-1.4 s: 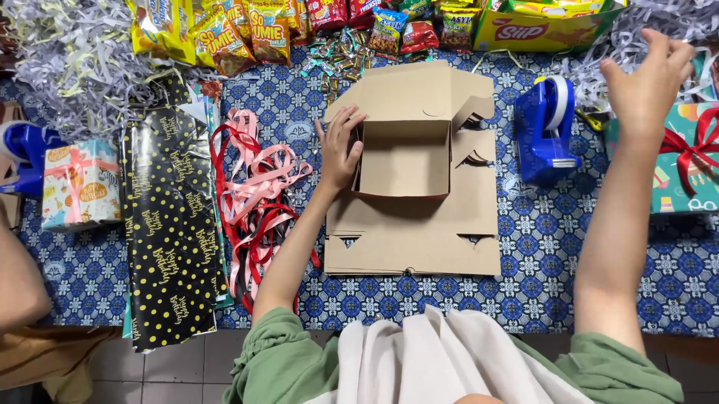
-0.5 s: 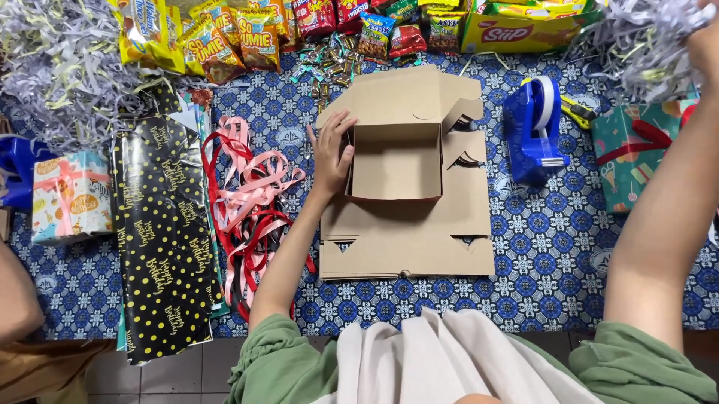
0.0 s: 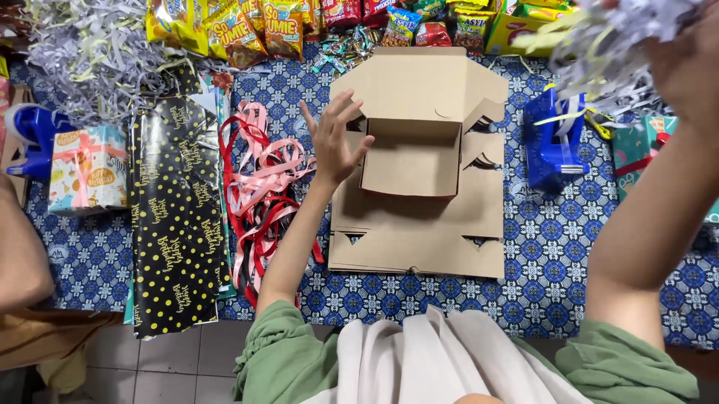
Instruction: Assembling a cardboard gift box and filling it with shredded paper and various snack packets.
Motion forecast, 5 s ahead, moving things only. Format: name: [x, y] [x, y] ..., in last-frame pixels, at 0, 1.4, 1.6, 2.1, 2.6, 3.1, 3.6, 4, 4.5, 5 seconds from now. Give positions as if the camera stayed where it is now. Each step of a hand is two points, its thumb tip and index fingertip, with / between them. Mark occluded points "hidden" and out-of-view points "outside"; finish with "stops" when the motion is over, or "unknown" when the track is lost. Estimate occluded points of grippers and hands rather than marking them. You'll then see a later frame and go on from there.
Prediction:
bunch of shredded paper: [607, 47] [451, 129] [453, 128] [405, 166] [420, 164] [413, 164] [415, 169] [417, 168] [412, 173] [409, 172]
left hand: [377, 139]/[363, 102] [446, 162]/[448, 142] [438, 160]/[439, 144] [406, 167]/[409, 148] [412, 171]/[416, 153] [391, 188]/[400, 169] [404, 164]/[406, 149] [402, 184]/[409, 155] [408, 158]/[412, 160] [400, 152]/[399, 150]
right hand: [611, 38]/[620, 20] [423, 163]/[425, 140] [430, 140]/[440, 99] [427, 181]/[414, 153] [435, 160]/[436, 157] [443, 189]/[424, 171] [428, 156]/[422, 156] [434, 175]/[425, 162] [416, 145]/[407, 135] [424, 171]/[424, 169]

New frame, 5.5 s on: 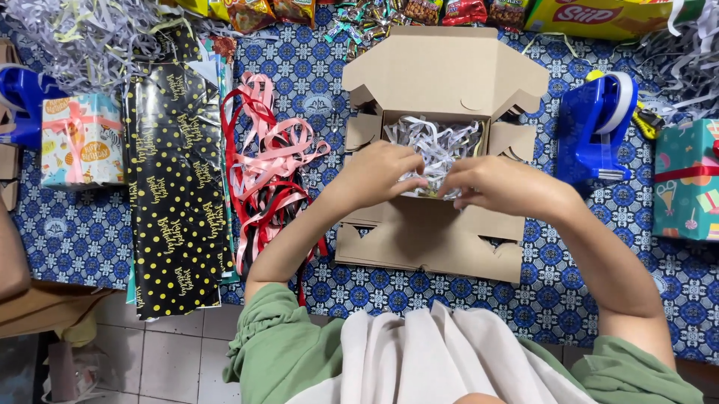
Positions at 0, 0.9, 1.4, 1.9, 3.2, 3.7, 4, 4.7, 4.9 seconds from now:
bunch of shredded paper: [435, 154] [426, 154] [427, 151] [429, 150] [418, 156] [416, 151] [421, 157] [418, 158] [404, 156]
left hand: [425, 184]/[419, 173] [424, 174]/[427, 127] [413, 183]/[408, 156] [420, 167]/[413, 140] [396, 183]/[392, 139] stops
right hand: [450, 205]/[440, 197] [427, 188]/[422, 151] [423, 186]/[420, 150] [426, 186]/[423, 150] [435, 141]/[430, 140] [456, 146]/[453, 139] [434, 182]/[421, 162] [442, 191]/[434, 155] [449, 170]/[447, 151]

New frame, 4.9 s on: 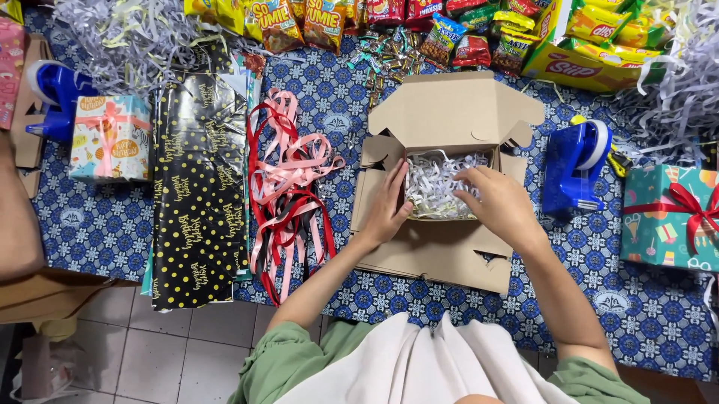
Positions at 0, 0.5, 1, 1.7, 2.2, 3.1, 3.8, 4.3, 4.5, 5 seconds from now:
bunch of shredded paper: [444, 185] [456, 174] stops
yellow Walens Choco Soes packet: [215, 11] [215, 11] outside outside [375, 55] [456, 195] [475, 166] [463, 167] [452, 176] [435, 192]
left hand: [412, 206]/[408, 164] [379, 151]/[385, 129] [218, 30]/outside [233, 5]/outside [375, 103]/[346, 77] [460, 205]/[457, 182] [430, 199]/[420, 156] [401, 209]/[397, 180] [421, 224]/[402, 184] [419, 225]/[397, 183]
right hand: [458, 194]/[458, 178] [498, 224]/[499, 189] [508, 208]/[513, 179] [512, 209]/[511, 181] [492, 219]/[487, 186] [454, 222]/[468, 190] [506, 176]/[504, 167] [476, 199]/[501, 155] [454, 211]/[484, 159] [446, 219]/[457, 183]

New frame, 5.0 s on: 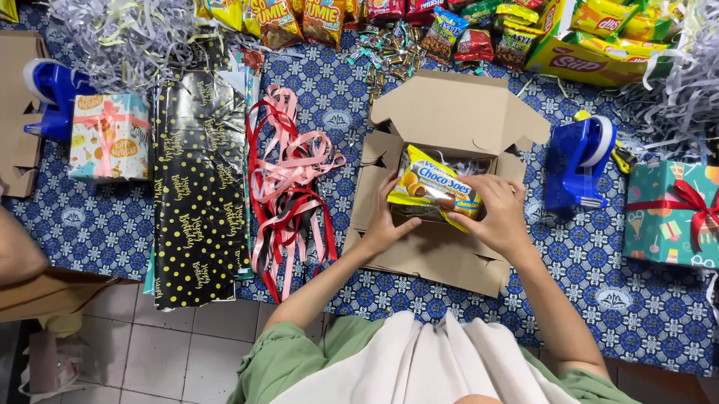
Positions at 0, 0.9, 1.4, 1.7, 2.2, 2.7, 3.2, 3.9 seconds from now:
left hand: [421, 222]/[399, 179] [421, 223]/[398, 179] [421, 224]/[399, 179] [422, 225]/[401, 179] [422, 226]/[402, 180] [422, 226]/[401, 180] [422, 225]/[401, 181] [430, 235]/[440, 223]
right hand: [448, 215]/[459, 179] [445, 223]/[443, 193] [421, 204]/[412, 189] [419, 207]/[408, 185] [416, 216]/[408, 182] [430, 210]/[417, 197] [484, 77]/[476, 67] [530, 53]/[544, 34]

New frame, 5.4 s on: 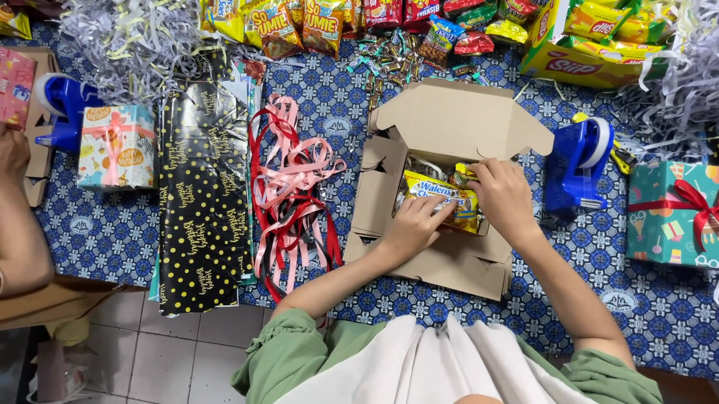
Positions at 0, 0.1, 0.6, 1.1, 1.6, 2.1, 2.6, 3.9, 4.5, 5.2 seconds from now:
yellow Walens Choco Soes packet: [440, 202] [439, 202] [440, 202] [427, 190] [427, 190] [425, 191] [425, 198] [437, 210] [443, 222] [443, 222]
small yellow Asyik snack packet: [466, 175] [467, 175] [485, 176] stops
red snack packet: [383, 12] [383, 12] [383, 12] outside [362, 24] [418, 153] [430, 175] [432, 172] [442, 169] [448, 159]
yellow-green Siip snack packet: hidden hidden hidden hidden hidden hidden hidden [597, 48] [470, 179] [438, 169]
left hand: [437, 226]/[455, 203] [437, 225]/[454, 204] [437, 227]/[451, 204] [449, 210]/[447, 200] [435, 214]/[447, 199] [448, 220]/[449, 195] [448, 226]/[448, 201] [461, 236]/[455, 205] [428, 161]/[429, 164] [430, 158]/[437, 146]
right hand: [467, 181]/[473, 168] [466, 184]/[472, 168] [439, 60]/[440, 66] [382, 5]/outside [371, 45]/[373, 15] [438, 161]/[436, 139] [452, 179]/[443, 168] [576, 52]/[586, 43] [473, 182]/[482, 172] [433, 176]/[431, 170]

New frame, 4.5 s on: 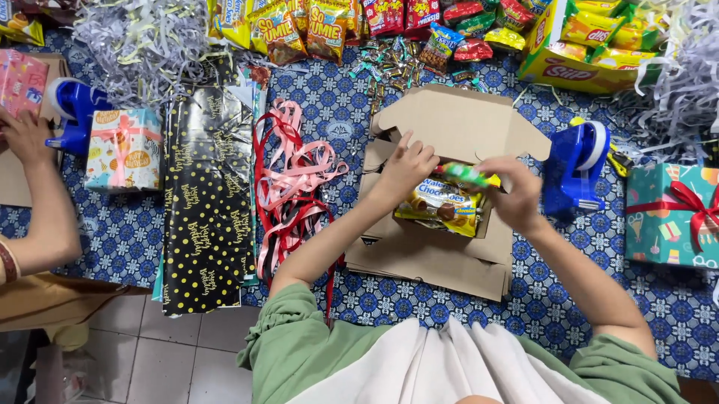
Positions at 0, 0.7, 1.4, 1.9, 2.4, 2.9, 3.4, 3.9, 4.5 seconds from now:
red snack packet: [440, 169] [446, 160] [431, 153] [421, 166] [418, 162] [424, 164] [444, 167] [428, 169] [428, 169]
yellow-green Siip snack packet: [467, 176] [437, 168] [432, 170] [434, 178] [436, 181] [434, 180] [440, 178] stops
left hand: [427, 161]/[428, 164] [429, 158]/[435, 147] [422, 166]/[428, 153] [417, 199]/[424, 189] [423, 186]/[427, 181] [419, 175]/[422, 173] [426, 173]/[427, 172] [423, 183]/[424, 183] [425, 212]/[430, 193]
right hand: [471, 179]/[479, 169] [432, 176]/[430, 170] [438, 178]/[438, 159] [438, 170]/[437, 166] [448, 162]/[439, 164] [445, 165]/[438, 167] [439, 218]/[437, 201] [439, 230]/[437, 201] [434, 177]/[434, 170]

